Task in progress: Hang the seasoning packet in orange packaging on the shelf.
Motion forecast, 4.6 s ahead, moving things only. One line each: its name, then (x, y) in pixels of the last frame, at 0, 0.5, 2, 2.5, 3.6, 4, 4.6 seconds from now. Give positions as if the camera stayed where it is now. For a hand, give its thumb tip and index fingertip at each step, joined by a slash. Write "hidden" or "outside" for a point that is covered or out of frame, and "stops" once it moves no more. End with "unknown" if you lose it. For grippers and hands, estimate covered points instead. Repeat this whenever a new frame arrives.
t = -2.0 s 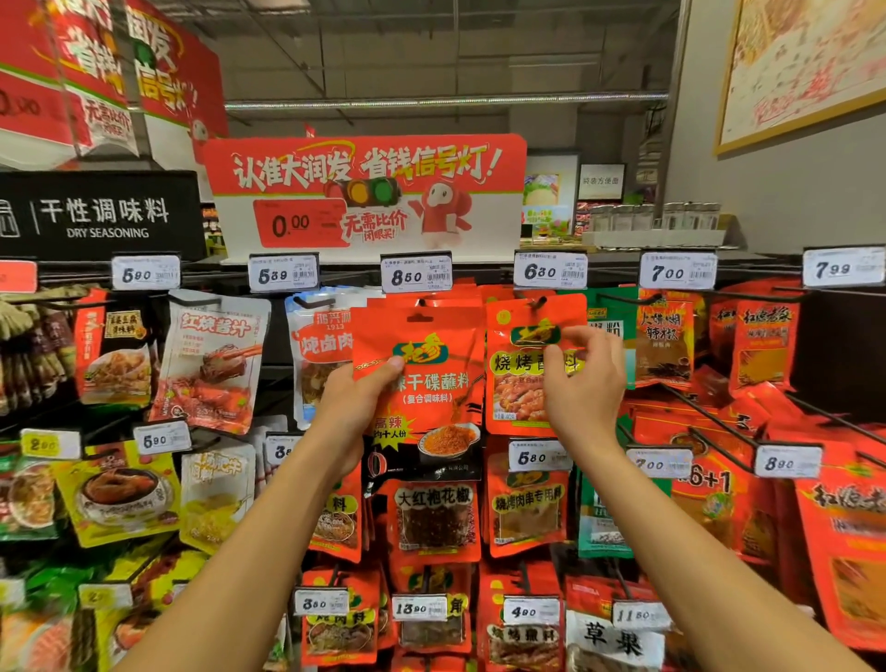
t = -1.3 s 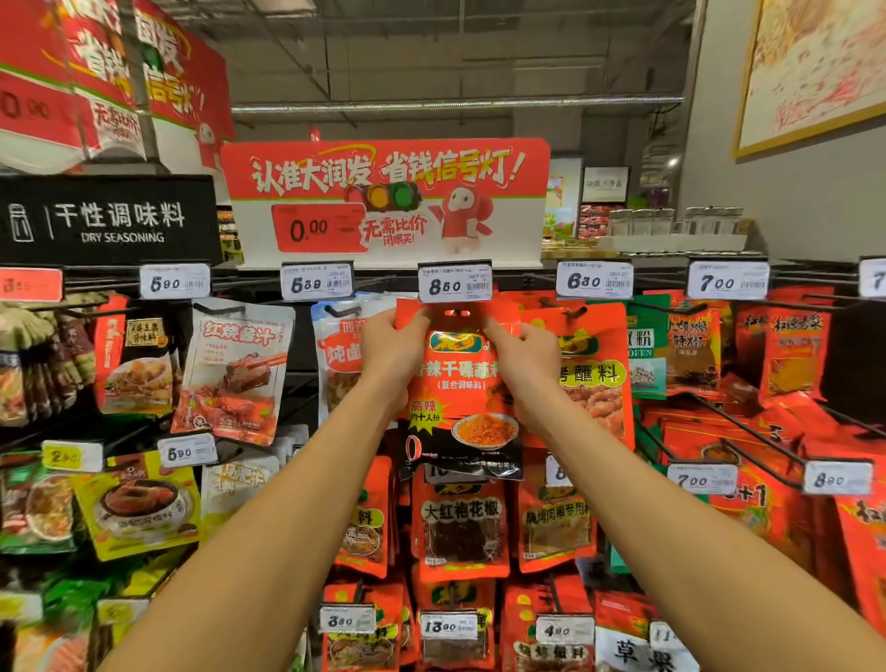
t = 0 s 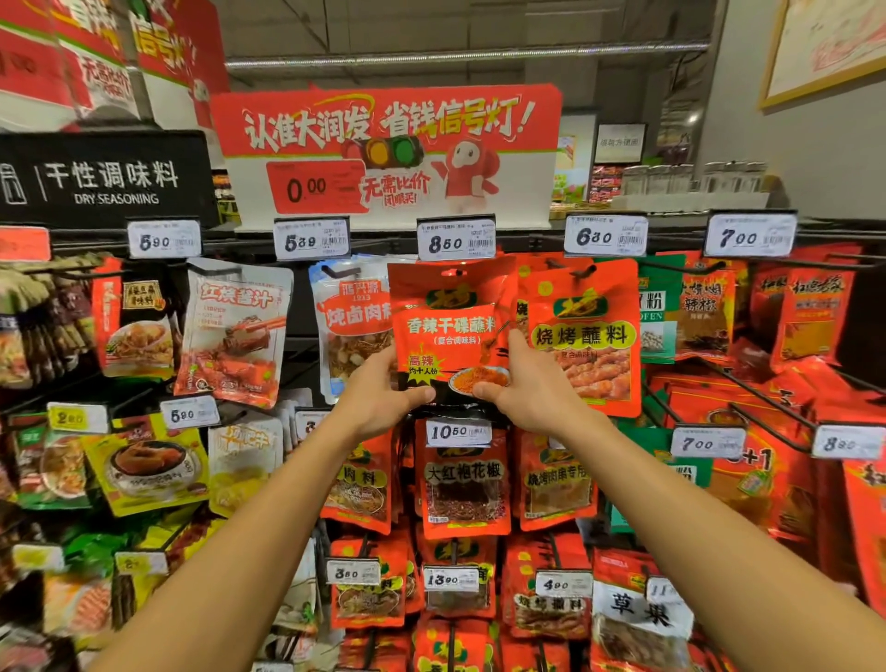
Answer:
left hand: (434, 387)/(427, 352) (436, 398)/(423, 366) (436, 271)/(426, 289) (440, 273)/(426, 285) (414, 293)/(405, 308) (420, 283)/(408, 327) (464, 350)/(425, 323)
right hand: (471, 384)/(500, 347) (475, 397)/(503, 377) (473, 393)/(509, 385) (474, 394)/(506, 388) (494, 267)/(505, 288) (487, 264)/(507, 279) (461, 342)/(518, 311)

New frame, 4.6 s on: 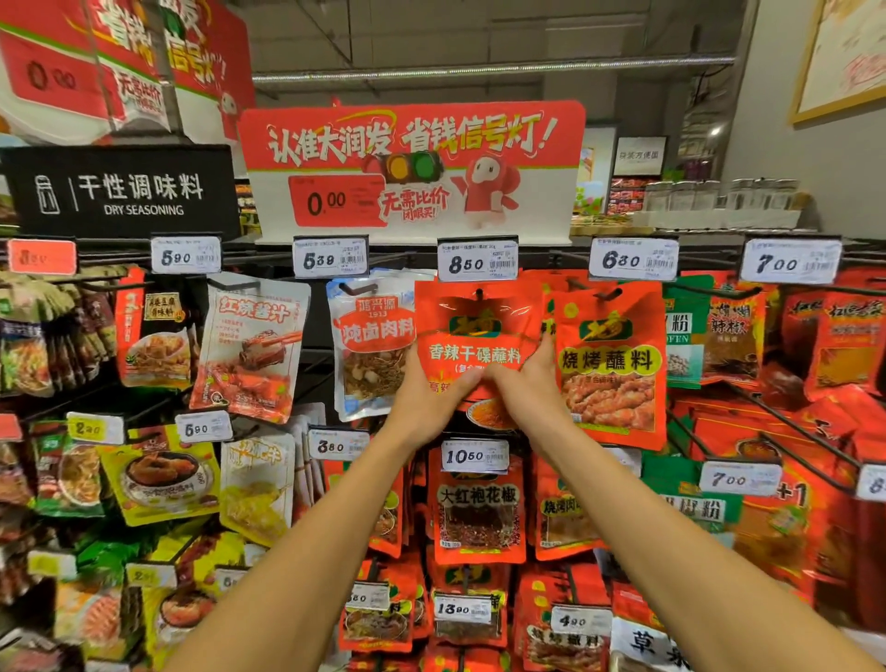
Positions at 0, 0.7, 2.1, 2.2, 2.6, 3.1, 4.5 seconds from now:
left hand: (481, 373)/(441, 342) (489, 364)/(447, 340) (449, 297)/(441, 307) (447, 291)/(440, 301) (445, 301)/(437, 313) (447, 279)/(443, 310) (622, 349)/(594, 327)
right hand: (478, 364)/(538, 332) (491, 358)/(533, 328) (496, 330)/(533, 335) (499, 319)/(534, 329) (504, 328)/(535, 346) (507, 284)/(524, 309) (631, 316)/(632, 327)

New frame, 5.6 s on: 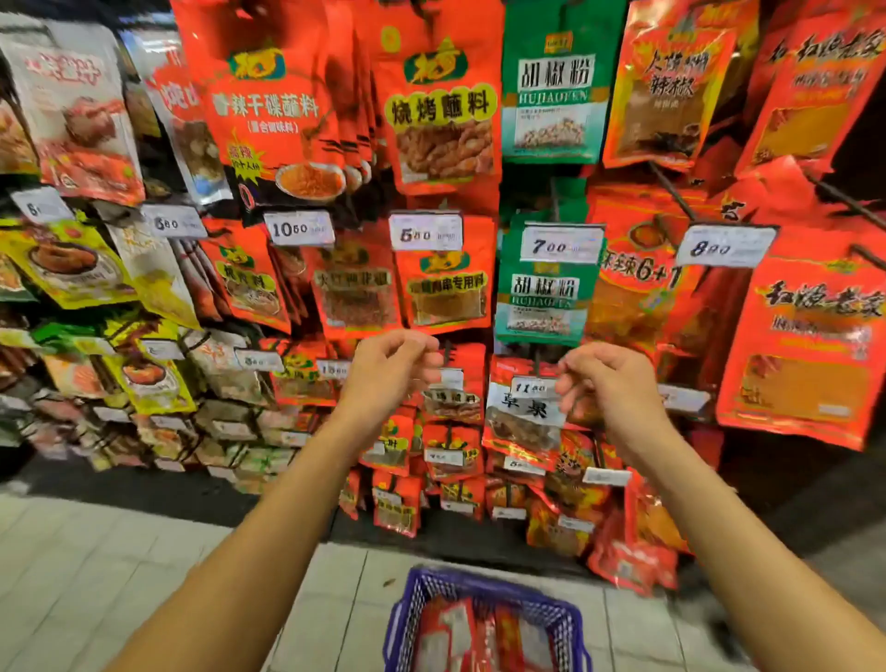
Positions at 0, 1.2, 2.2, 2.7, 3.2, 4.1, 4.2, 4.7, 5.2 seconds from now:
orange barbecue seasoning packet: hidden (526, 645) (531, 642) (533, 568) (547, 401) (456, 110) (457, 112) (477, 119) (464, 158)
orange barbecue seasoning packet: hidden hidden (492, 589) (506, 531) (501, 341) (428, 137) (430, 137) (449, 124) (456, 102)
orange barbecue seasoning packet: hidden (509, 665) (482, 637) (467, 559) (429, 383) (342, 153) (342, 153) (367, 147) (371, 140)
left hand: (418, 344)/(436, 353) outside (468, 638)/(471, 630) (449, 545)/(450, 546) (400, 362)/(407, 360) (308, 120)/(315, 123) (309, 118)/(317, 119) (335, 113)/(343, 123) (337, 107)/(345, 117)
right hand: (566, 360)/(560, 375) outside/(527, 643) (510, 624)/(507, 621) (522, 535)/(519, 536) (551, 346)/(536, 353) outside/(450, 30) outside/(449, 33) outside/(492, 31) (455, 15)/(444, 52)

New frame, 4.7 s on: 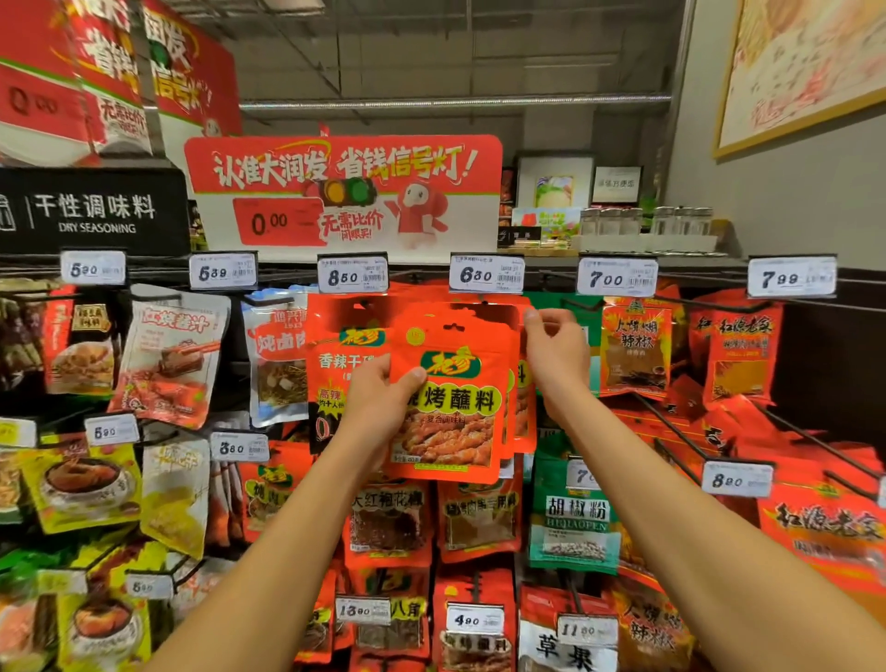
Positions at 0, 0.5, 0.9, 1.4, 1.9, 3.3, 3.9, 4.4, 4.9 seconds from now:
orange barbecue seasoning packet: (521, 374) (521, 406) hidden hidden hidden hidden hidden hidden hidden
orange barbecue seasoning packet: (508, 381) (514, 368) (494, 368) (501, 374) hidden hidden hidden hidden hidden
orange barbecue seasoning packet: (447, 398) (452, 393) (412, 400) (420, 403) (476, 379) (487, 360) (490, 362) (493, 361) hidden
left hand: (419, 371)/(423, 377) (422, 368)/(427, 374) (387, 375)/(394, 374) (393, 376)/(399, 372) (445, 338)/(451, 356) (467, 373)/(468, 357) (466, 375)/(445, 350) (471, 456)/(487, 465) outside
right hand: (531, 307)/(528, 320) (512, 317)/(505, 337) (519, 302)/(520, 342) (525, 310)/(529, 352) (521, 302)/(523, 337) (517, 345)/(525, 361) (534, 355)/(535, 365) (604, 460)/(602, 477) outside

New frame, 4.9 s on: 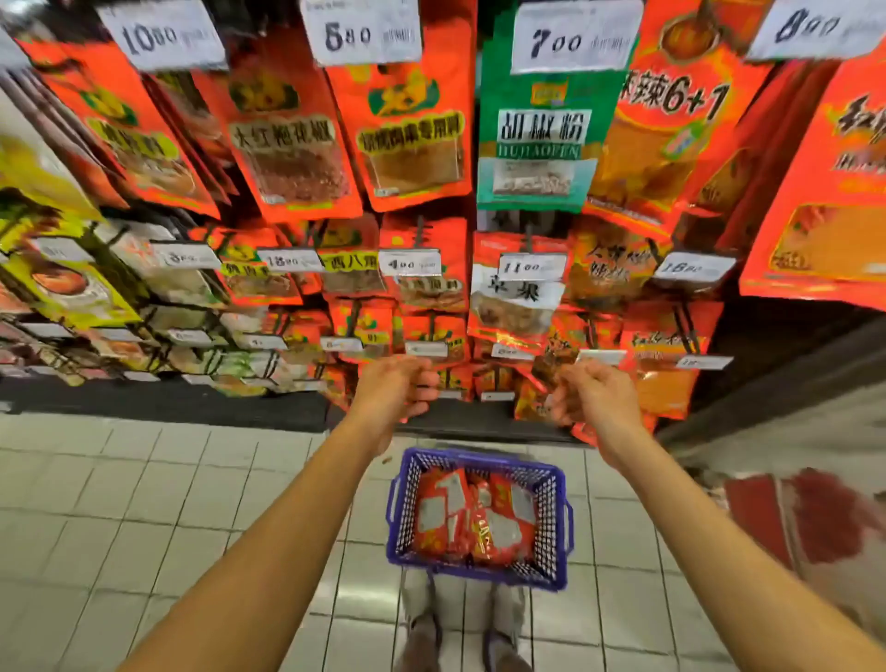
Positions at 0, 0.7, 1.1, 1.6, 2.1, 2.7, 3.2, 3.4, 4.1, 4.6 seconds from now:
orange barbecue seasoning packet: (432, 522) (432, 522) (432, 522) (436, 518) (422, 515) (422, 516) (427, 494) (419, 474) (365, 291) (246, 16)
orange barbecue seasoning packet: (450, 492) (450, 492) (450, 492) (450, 492) (446, 495) (479, 499) (477, 501) (483, 478) (504, 290) outside
left hand: (420, 367)/(432, 367) (431, 536)/(437, 538) (423, 539)/(424, 546) (413, 550)/(414, 523) (417, 530)/(413, 524) (411, 529)/(415, 522) (424, 502)/(421, 496) (409, 474)/(410, 471) (325, 249)/(337, 238) outside
right hand: (564, 374)/(557, 389) (510, 547)/(506, 550) (457, 538)/(459, 544) (441, 523)/(439, 527) (458, 504)/(456, 504) (480, 514)/(483, 507) (477, 484)/(473, 485) (476, 457)/(477, 463) (520, 237)/(508, 243) outside

